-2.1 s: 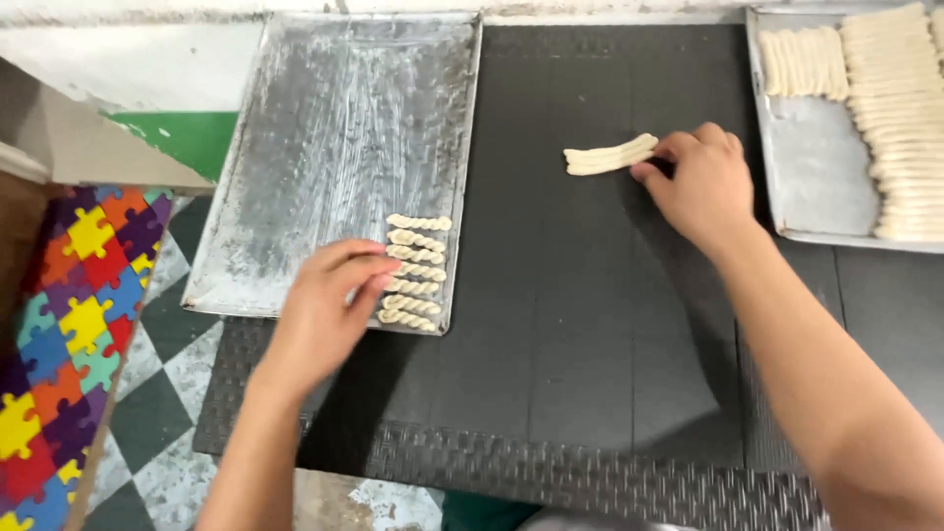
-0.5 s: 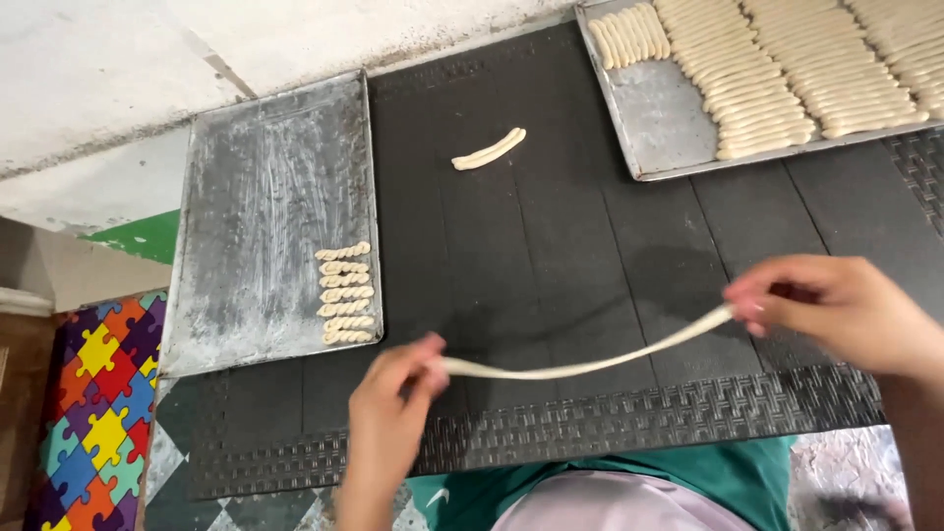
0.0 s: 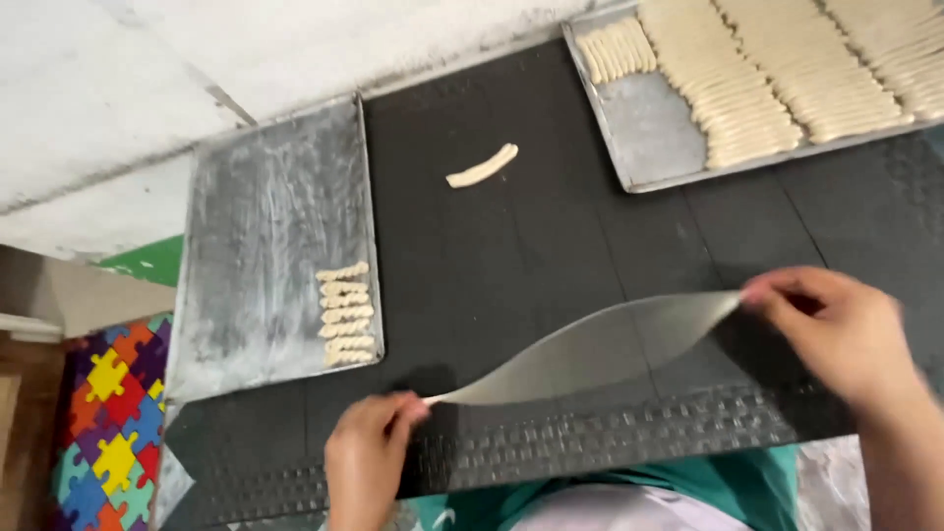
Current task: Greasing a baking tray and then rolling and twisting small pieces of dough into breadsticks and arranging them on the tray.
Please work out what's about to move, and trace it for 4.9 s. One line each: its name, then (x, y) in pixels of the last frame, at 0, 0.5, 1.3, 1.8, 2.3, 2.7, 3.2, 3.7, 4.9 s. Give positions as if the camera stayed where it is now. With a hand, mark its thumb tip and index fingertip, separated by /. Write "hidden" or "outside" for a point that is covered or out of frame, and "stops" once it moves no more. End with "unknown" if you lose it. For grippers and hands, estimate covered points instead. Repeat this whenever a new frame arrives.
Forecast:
pale dough strip: (587, 342) (588, 323) (545, 407) (491, 329) (492, 340) (520, 414) (576, 434) (567, 405) (324, 258)
left hand: (419, 423)/(420, 409) (380, 419)/(377, 408) (551, 373)/(556, 359) (404, 394)/(385, 381) (418, 393)/(412, 384) (434, 437)/(438, 433) (438, 474)/(435, 472) (555, 395)/(569, 402) (316, 259)/(316, 254)
right hand: (765, 310)/(757, 304) (821, 296)/(819, 293) (571, 425)/(568, 419) (603, 248)/(581, 252) (541, 224)/(537, 226) (608, 436)/(589, 335) (751, 407)/(739, 392) (597, 406)/(574, 388) (360, 248)/(365, 250)

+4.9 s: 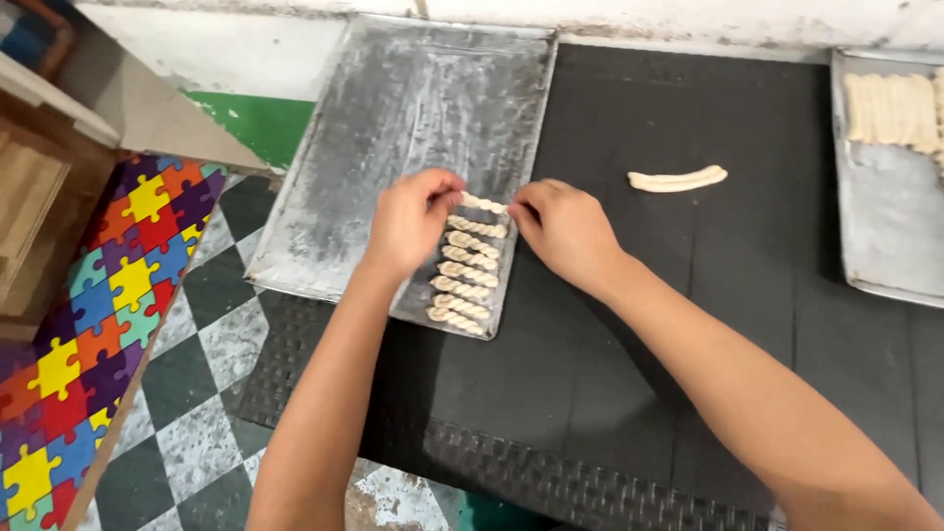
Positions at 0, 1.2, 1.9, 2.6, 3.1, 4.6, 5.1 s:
pale dough strip: (679, 184) (676, 185) (750, 376) (753, 450) (841, 354) (653, 366) (637, 394)
left hand: (462, 196)/(465, 191) (426, 375)/(433, 360) (610, 444)/(611, 454) (705, 510)/(725, 419) outside (539, 393)/(531, 375) (542, 400)/(539, 390)
right hand: (518, 208)/(520, 211) (716, 194)/(711, 164) (915, 314)/(903, 288) outside/(798, 513) (837, 372)/(807, 357) (804, 373)/(768, 325) (687, 308)/(703, 247)

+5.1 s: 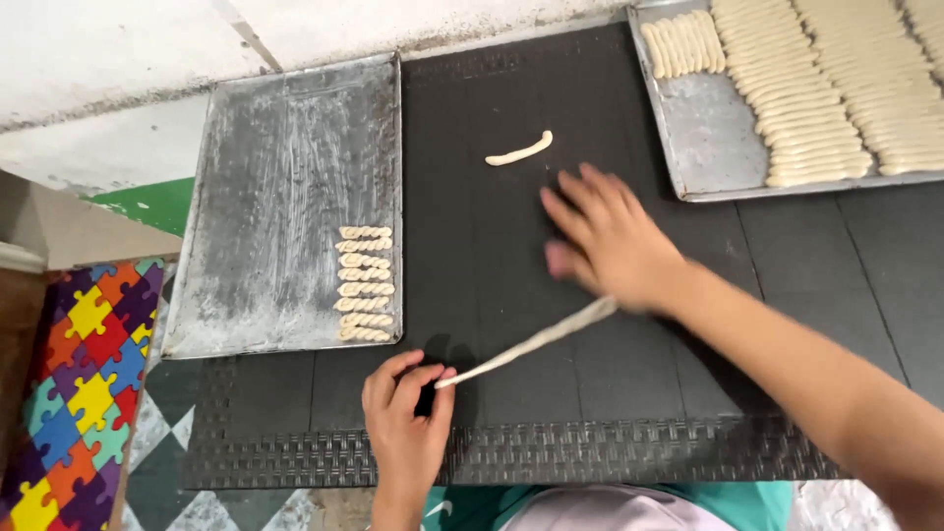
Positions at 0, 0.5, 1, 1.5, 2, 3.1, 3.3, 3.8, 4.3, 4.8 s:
pale dough strip: (528, 345) (644, 444) (643, 388) (566, 416) (439, 310) (362, 218) stops
pale dough strip: (521, 152) (521, 152) (521, 152) (521, 152) (521, 152) (510, 156) (502, 171) (595, 279) (628, 352) (616, 382)
left hand: (450, 378)/(443, 370) (550, 490)/(546, 472) (521, 436)/(518, 414) (562, 408)/(569, 414) (431, 323)/(426, 284) (335, 278)/(341, 250) (376, 301)/(389, 274) (498, 366)/(502, 398) (557, 420)/(586, 373) (580, 412)/(568, 385)
right hand: (555, 257)/(550, 201) (783, 430)/(758, 398) (780, 359)/(775, 351) (577, 421)/(586, 405) (486, 320)/(464, 318) (504, 166)/(505, 155) (504, 170)/(499, 157) (747, 152)/(738, 140) (730, 299)/(712, 297) (702, 379)/(680, 363)

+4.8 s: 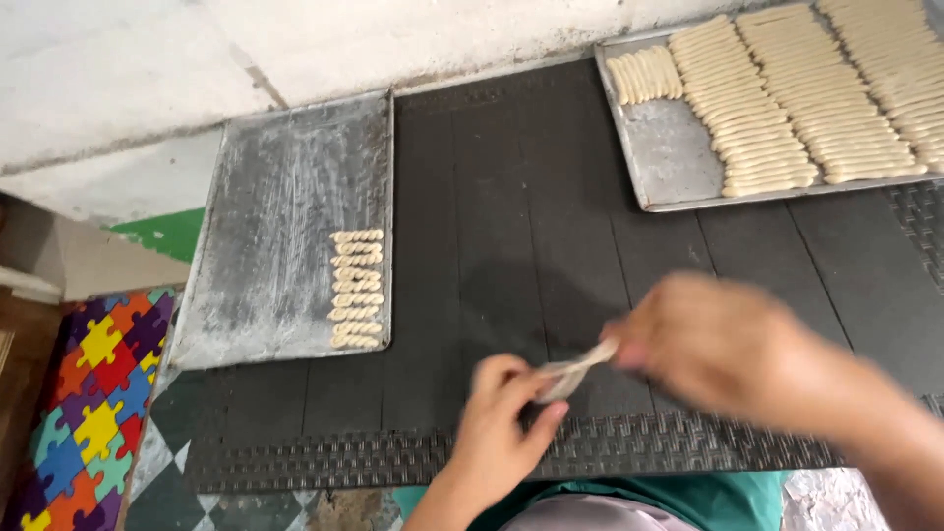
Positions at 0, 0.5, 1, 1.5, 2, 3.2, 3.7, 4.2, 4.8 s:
pale dough strip: (575, 369) (511, 311) (517, 321) (581, 418) (578, 373) (435, 306) (346, 198) (439, 216) (464, 261)
left hand: (553, 406)/(541, 381) (424, 375)/(417, 367) (432, 379)/(433, 368) (477, 429)/(483, 429) (402, 400)/(419, 396) (417, 316)/(417, 307) (319, 202)/(317, 195) (405, 235)/(402, 230) (458, 268)/(455, 259)
right hand: (641, 355)/(621, 341) (619, 252)/(610, 250) (552, 194)/(542, 196) (699, 454)/(672, 399) (775, 355)/(771, 347) (474, 321)/(452, 309) (392, 205)/(390, 193) (504, 204)/(504, 196) (482, 266)/(476, 249)

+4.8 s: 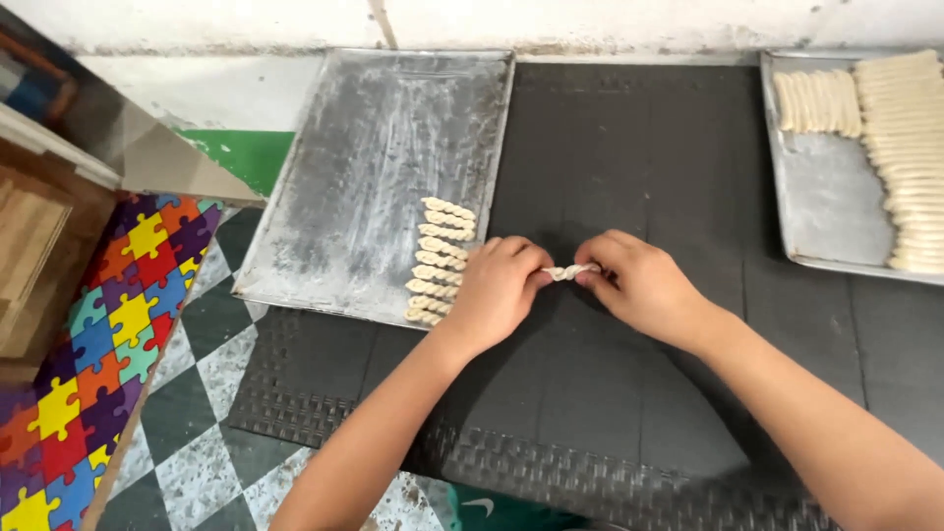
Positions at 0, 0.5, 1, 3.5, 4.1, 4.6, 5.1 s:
pale dough strip: (569, 271) (453, 188) (447, 195) stops
bunch of dough strips: (816, 103) (816, 103) hidden (649, 157) (588, 186) stops
pale dough strip: hidden hidden hidden hidden (613, 207) (613, 204) (648, 230)
left hand: (553, 274)/(551, 262) (440, 182)/(442, 173) (436, 193)/(434, 183) (377, 388)/(372, 380) (389, 387)/(391, 372) (387, 389)/(388, 374) (446, 407)/(454, 395)
right hand: (581, 278)/(580, 259) (477, 191)/(483, 188) (470, 205)/(475, 201) (657, 62)/(660, 107) (634, 178)/(640, 180) (647, 188)/(643, 184) (696, 233)/(698, 234)

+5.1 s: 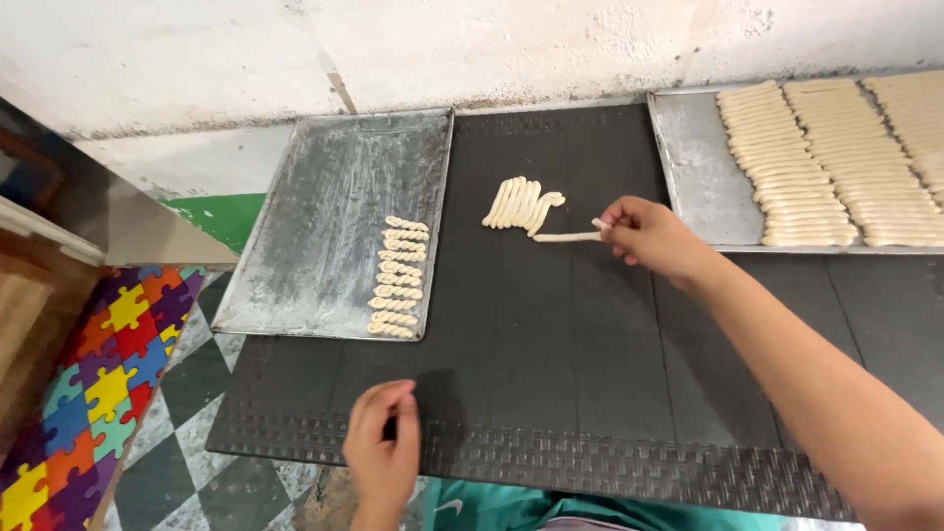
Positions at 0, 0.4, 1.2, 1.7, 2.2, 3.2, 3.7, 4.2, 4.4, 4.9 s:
pale dough strip: (568, 236) (604, 327) (598, 351) (598, 390) (532, 349) (617, 476) (616, 417) (563, 421) (568, 428) (461, 288)
left hand: (404, 399)/(411, 387) (584, 351)/(615, 333) (579, 423)/(591, 364) (594, 445)/(607, 366) (450, 382)/(430, 386) (518, 470)/(522, 463) (441, 374)/(464, 383) (556, 408)/(570, 424) (553, 406)/(560, 413) (440, 287)/(446, 277)
right hand: (605, 233)/(607, 233) (608, 346)/(576, 320) (680, 347)/(669, 335) (608, 448)/(597, 410) (641, 283)/(622, 285) (716, 530)/(706, 455) (816, 453)/(799, 435) (583, 420)/(573, 402) (557, 417)/(575, 417) (488, 298)/(475, 295)

